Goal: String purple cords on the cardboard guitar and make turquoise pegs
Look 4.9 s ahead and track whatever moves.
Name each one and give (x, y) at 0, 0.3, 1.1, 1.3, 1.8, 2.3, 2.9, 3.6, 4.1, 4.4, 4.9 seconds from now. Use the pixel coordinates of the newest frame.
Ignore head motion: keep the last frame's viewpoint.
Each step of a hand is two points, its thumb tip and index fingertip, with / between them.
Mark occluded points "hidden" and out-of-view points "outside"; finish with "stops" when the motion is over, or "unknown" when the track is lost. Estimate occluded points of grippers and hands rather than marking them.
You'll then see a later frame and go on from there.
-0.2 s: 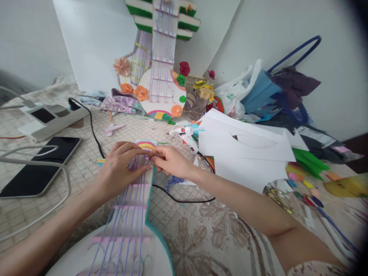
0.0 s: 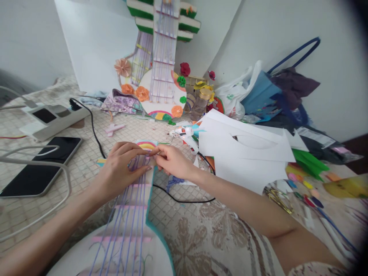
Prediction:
left hand: (150, 164)/(150, 154) (150, 164)/(150, 155) (150, 165)/(147, 157) (150, 165)/(147, 157) (141, 159)/(144, 157) (142, 159)/(144, 159) (138, 158)/(141, 152) (140, 159)/(144, 160) stops
right hand: (156, 159)/(147, 157) (156, 157)/(150, 156) (153, 159)/(151, 156) (153, 159)/(151, 157) (154, 160)/(148, 156) (156, 160)/(145, 155) (156, 160)/(147, 157) (168, 150)/(160, 146) (165, 150)/(169, 155) (164, 151)/(167, 161) (152, 159)/(145, 159)

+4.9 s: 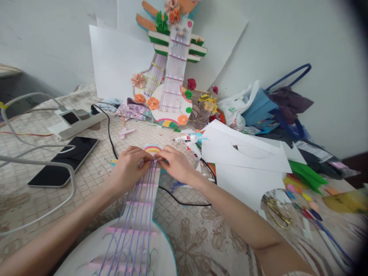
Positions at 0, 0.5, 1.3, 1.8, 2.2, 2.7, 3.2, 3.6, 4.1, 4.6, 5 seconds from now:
right hand: (160, 161)/(154, 161) (168, 155)/(164, 158) (202, 130)/(200, 131) (181, 158)/(181, 163) (167, 166)/(157, 165) (166, 170)/(154, 167) (166, 165)/(158, 165) (163, 159)/(161, 161) (162, 162)/(158, 159) (163, 164)/(157, 164) (164, 165)/(156, 160)

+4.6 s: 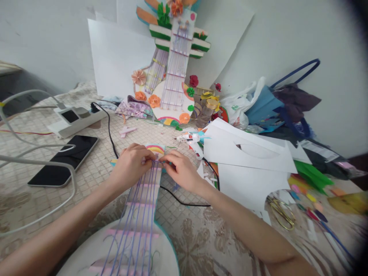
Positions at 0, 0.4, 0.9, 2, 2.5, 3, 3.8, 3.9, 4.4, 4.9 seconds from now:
purple cord: (158, 160) (158, 161) (158, 160) (157, 161) (156, 161) (158, 162) (163, 164) (163, 165) (165, 168) (158, 166)
right hand: (165, 164)/(158, 164) (165, 164)/(158, 159) (166, 162)/(157, 153) (164, 163)/(156, 148) (165, 163)/(156, 149) (169, 161)/(161, 149) (186, 160)/(179, 148) (190, 160)/(183, 148) (199, 173)/(190, 167) (208, 172)/(199, 169)

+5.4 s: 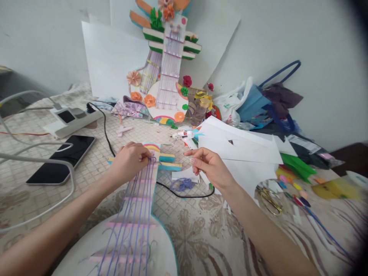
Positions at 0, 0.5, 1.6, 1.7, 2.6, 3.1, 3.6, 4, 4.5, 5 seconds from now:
right hand: (191, 160)/(195, 161) (195, 153)/(195, 162) (199, 151)/(198, 163) (202, 148)/(200, 162) (200, 151)/(199, 164) (190, 161)/(191, 157) (194, 157)/(192, 165) (188, 166)/(188, 160) (192, 160)/(194, 169) (190, 163)/(190, 161)

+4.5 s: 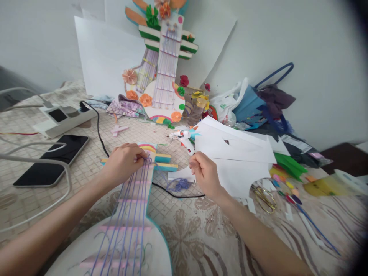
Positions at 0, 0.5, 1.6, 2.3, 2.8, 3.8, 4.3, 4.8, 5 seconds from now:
purple cord: (154, 163) (154, 163) (154, 164) (152, 164) (152, 163) (154, 162) (148, 159) (149, 156) (149, 155)
right hand: (188, 160)/(190, 169) (186, 164)/(186, 162) (180, 170)/(188, 182) (174, 188)/(172, 187) (181, 169)/(177, 180) (171, 174)/(171, 170) (152, 162)/(153, 161) (156, 156)/(155, 158) (156, 156)/(154, 156)

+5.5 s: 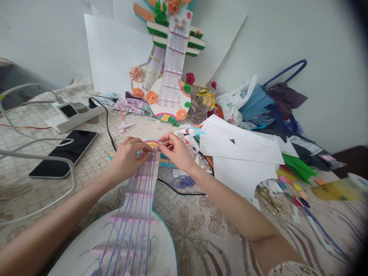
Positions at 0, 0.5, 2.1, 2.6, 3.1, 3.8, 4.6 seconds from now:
cardboard guitar with turquoise edge and rainbow head: (136, 215) (136, 215) (130, 220) (138, 224) (160, 231) (133, 231) (130, 234)
purple cord: (156, 150) (156, 150) (159, 148) (182, 139) (211, 153) (207, 194) (196, 196)
left hand: (152, 153)/(152, 154) (148, 149)/(149, 151) (134, 171)/(125, 188) (164, 174)/(146, 153) (200, 192)/(180, 162) (166, 211)/(183, 179) (163, 211)/(176, 185)
right hand: (161, 147)/(160, 143) (165, 143)/(165, 140) (173, 148)/(171, 150) (204, 144)/(199, 142) (233, 161)/(228, 160) (214, 209)/(215, 203) (204, 217)/(200, 215)

